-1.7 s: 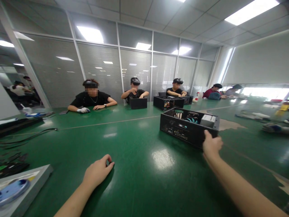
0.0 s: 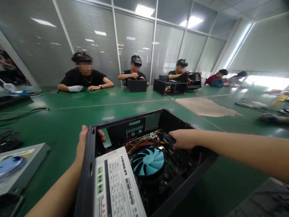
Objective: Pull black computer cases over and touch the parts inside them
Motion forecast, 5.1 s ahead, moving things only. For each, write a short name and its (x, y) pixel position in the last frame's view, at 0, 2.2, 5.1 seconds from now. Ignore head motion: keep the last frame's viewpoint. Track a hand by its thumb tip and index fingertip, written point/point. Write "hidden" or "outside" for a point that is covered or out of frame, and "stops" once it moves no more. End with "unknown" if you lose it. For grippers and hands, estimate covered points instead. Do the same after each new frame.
black computer case with turquoise fan: (142, 164) (117, 138) (89, 87)
left hand: (86, 124)/(102, 135) (53, 134)/(70, 140) (92, 131)/(92, 133)
right hand: (173, 151)/(170, 146) (131, 198)/(118, 206) unknown

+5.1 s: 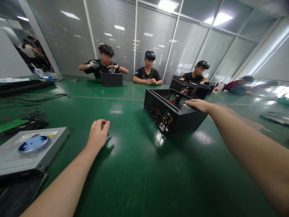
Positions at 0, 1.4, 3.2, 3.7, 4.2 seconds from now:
black computer case with black fan and red card: hidden (167, 176) hidden (167, 171) (154, 151)
left hand: (109, 122)/(108, 124) (113, 117)/(119, 116) unknown

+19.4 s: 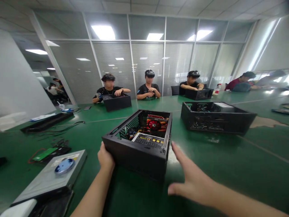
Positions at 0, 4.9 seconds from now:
right hand: (167, 175)/(175, 138) (198, 172)/(188, 169)

